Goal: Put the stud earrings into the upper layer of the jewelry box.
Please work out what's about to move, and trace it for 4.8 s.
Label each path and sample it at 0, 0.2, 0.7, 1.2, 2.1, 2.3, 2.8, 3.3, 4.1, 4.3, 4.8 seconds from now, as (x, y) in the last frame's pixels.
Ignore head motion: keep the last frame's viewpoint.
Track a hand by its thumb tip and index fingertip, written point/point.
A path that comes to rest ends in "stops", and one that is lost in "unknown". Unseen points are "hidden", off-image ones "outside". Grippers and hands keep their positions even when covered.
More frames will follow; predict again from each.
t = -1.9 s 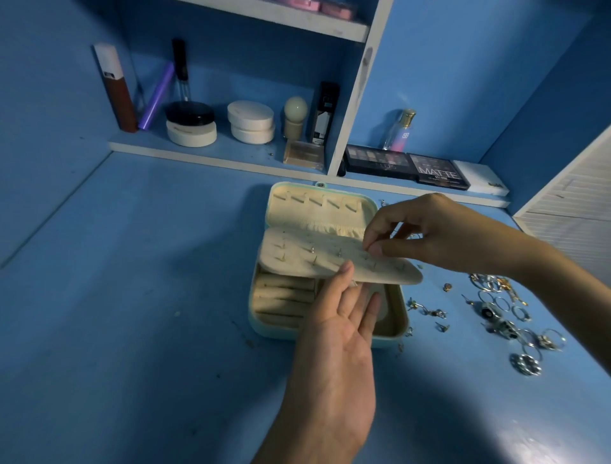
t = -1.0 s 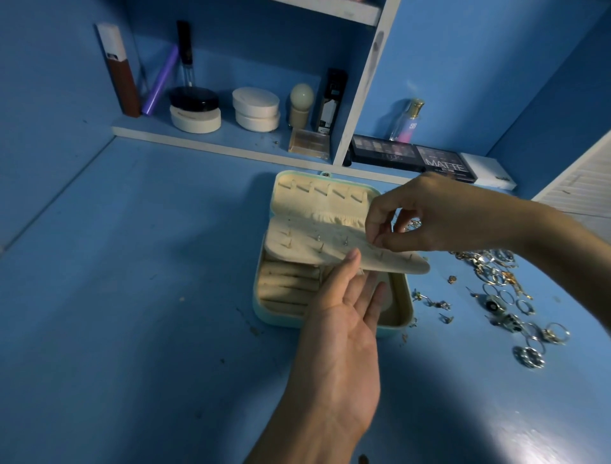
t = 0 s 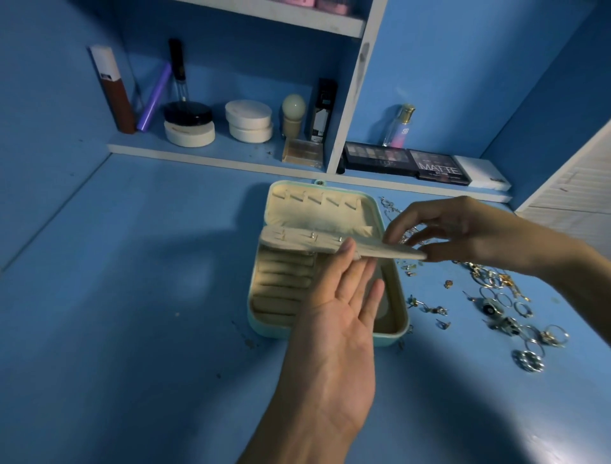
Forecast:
cream earring holder panel: (339, 244) (342, 224) (341, 195) (336, 193) stops
small dark metal stud earring: (443, 325) (443, 325) (443, 325) (443, 325) (443, 325) (443, 325) (443, 325) (443, 325) (443, 325) (441, 320) (422, 285)
tiny silver stud earring: (429, 310) (429, 310) (429, 310) (429, 310) (429, 310) (427, 309) (402, 229) (421, 285) hidden hidden hidden
left hand: (355, 252)/(361, 234) (358, 236)/(367, 224) (280, 182)/(283, 162) (278, 208)/(283, 173) (277, 207)/(278, 170) stops
right hand: (414, 255)/(388, 249) (414, 243)/(397, 231) (402, 200)/(389, 194) (403, 223)/(387, 197) (424, 309)/(413, 300) (422, 306)/(414, 301) (404, 230)/(402, 230) (420, 287)/(417, 287) (442, 335)/(437, 323) (432, 323)/(435, 322) (425, 286)/(420, 288)

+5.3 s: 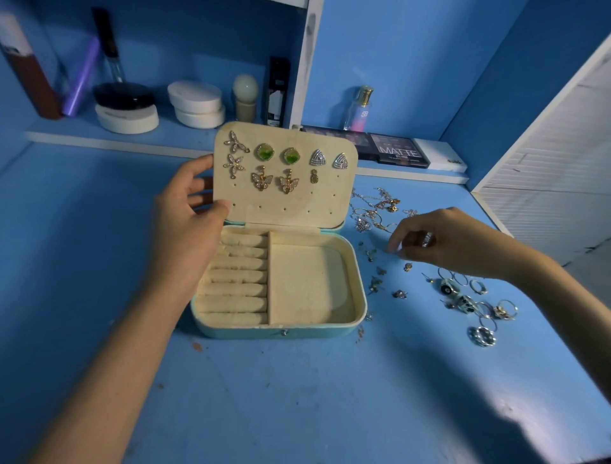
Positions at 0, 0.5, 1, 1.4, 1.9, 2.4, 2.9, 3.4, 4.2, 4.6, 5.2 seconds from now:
small gold stud earring: (408, 267) (408, 267) (371, 227) (338, 191) (338, 180) stops
right hand: (396, 254)/(386, 255) (410, 273)/(402, 266) (374, 232)/(375, 231) (342, 195)/(339, 189) (344, 179)/(339, 179) (344, 186)/(341, 184) (375, 211)/(371, 205) (379, 242)/(372, 242) (377, 260)/(374, 259) (384, 260)/(380, 260) (385, 261)/(381, 257)

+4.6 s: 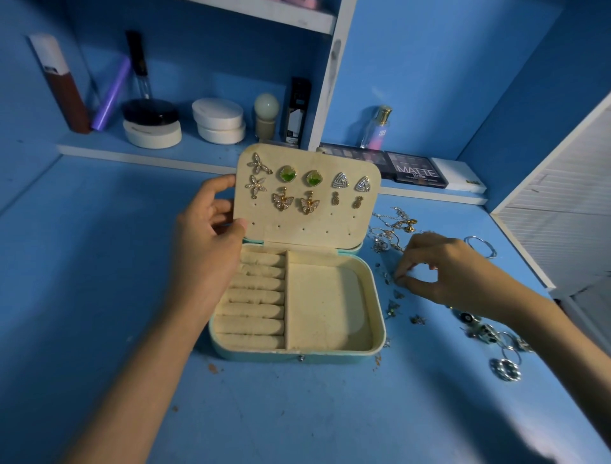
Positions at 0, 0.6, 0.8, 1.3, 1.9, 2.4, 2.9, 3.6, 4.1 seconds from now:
cream earring holder panel: (306, 196) (306, 196) (307, 196) (306, 196) (313, 205) (310, 228) (311, 263) stops
left hand: (246, 217)/(249, 180) (246, 217)/(248, 179) (246, 217)/(249, 178) (249, 214)/(243, 172) (371, 251)/(356, 225) (372, 255)/(357, 228) (355, 271)/(351, 250) (353, 286)/(356, 260) (356, 287)/(353, 260)
right hand: (402, 283)/(397, 282) (403, 284)/(399, 280) (400, 285)/(398, 284) (368, 168)/(363, 170) (383, 187)/(382, 192) (396, 228)/(394, 235) (410, 257)/(402, 255) (373, 258)/(365, 259) (373, 259)/(362, 263)

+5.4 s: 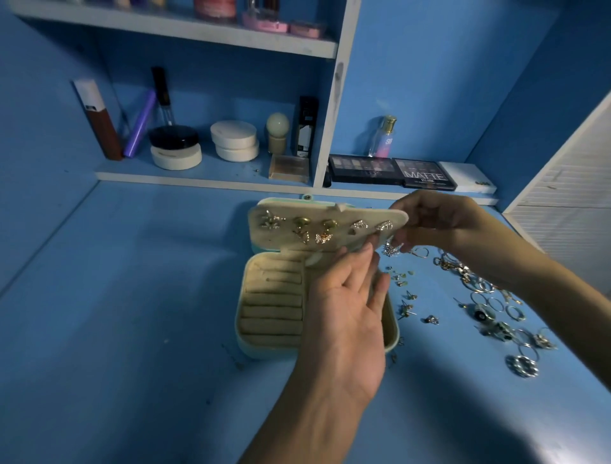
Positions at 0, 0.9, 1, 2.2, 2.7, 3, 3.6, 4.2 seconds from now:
cream earring holder panel: (327, 228) (318, 208) (319, 208) (317, 208) (316, 208) (317, 207) (320, 206) (322, 204)
small silver gem stud earring: (431, 320) (431, 320) (431, 320) (431, 320) (407, 280) (347, 259) (272, 226) (269, 217)
left hand: (369, 254)/(368, 235) (271, 214)/(261, 191) (272, 216)/(265, 200) (272, 214)/(267, 203) (271, 212)/(265, 203) (269, 214)/(265, 201) (263, 213)/(268, 200) (261, 215)/(269, 200)
right hand: (394, 240)/(386, 221) (378, 217)/(369, 201) (381, 224)/(370, 205) (446, 319)/(424, 317) (414, 281)/(408, 282) (354, 259)/(346, 256) (277, 228)/(268, 224) (269, 219)/(272, 217)

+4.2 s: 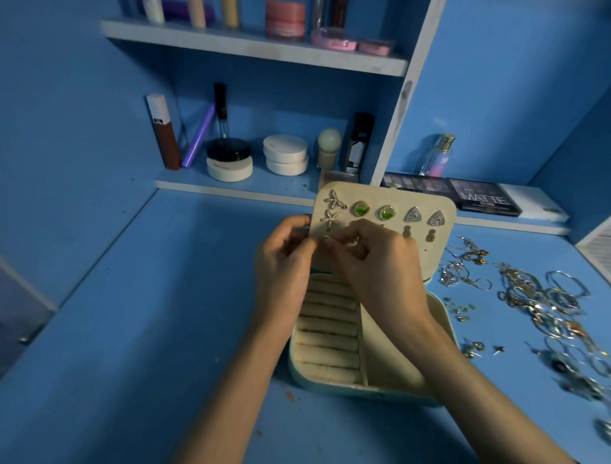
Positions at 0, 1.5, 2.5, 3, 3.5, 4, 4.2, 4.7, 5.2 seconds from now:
left hand: (317, 234)/(328, 219) (328, 237)/(328, 220) stops
right hand: (325, 239)/(328, 236) (355, 253)/(340, 238) (421, 265)/(413, 269) (467, 303)/(462, 303) (452, 309)/(449, 310) (448, 301)/(443, 298) (452, 302)/(446, 301) (455, 295)/(452, 298) (448, 313)/(444, 311)

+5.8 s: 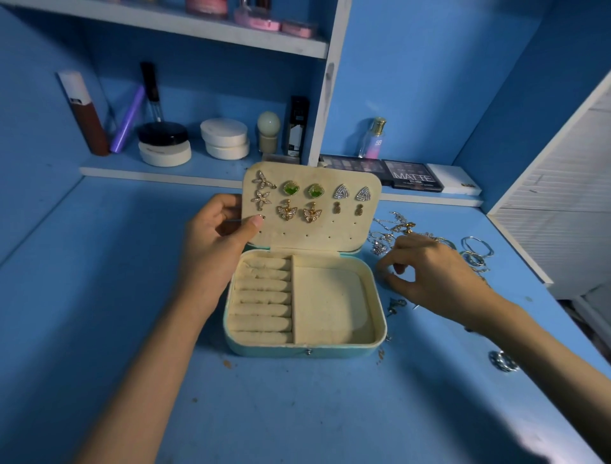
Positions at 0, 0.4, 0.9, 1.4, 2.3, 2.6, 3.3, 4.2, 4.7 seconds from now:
cream earring holder panel: (310, 208) (311, 208) (319, 227) (318, 254) (319, 258) (321, 256) (322, 256) (311, 207) (306, 208)
left hand: (262, 217)/(258, 203) (261, 216)/(256, 205) (257, 231)/(249, 220) (244, 248)/(247, 242) (241, 253)/(248, 243) (243, 251)/(246, 243) (242, 252)/(246, 243) (260, 217)/(256, 193) (262, 225)/(255, 191)
right hand: (379, 277)/(377, 276) (378, 276)/(380, 276) (369, 184)/(360, 186) (270, 231)/(268, 237) (257, 241)/(253, 245) (264, 236)/(257, 241) (260, 241)/(257, 247) (397, 184)/(355, 214) (379, 253)/(377, 260)

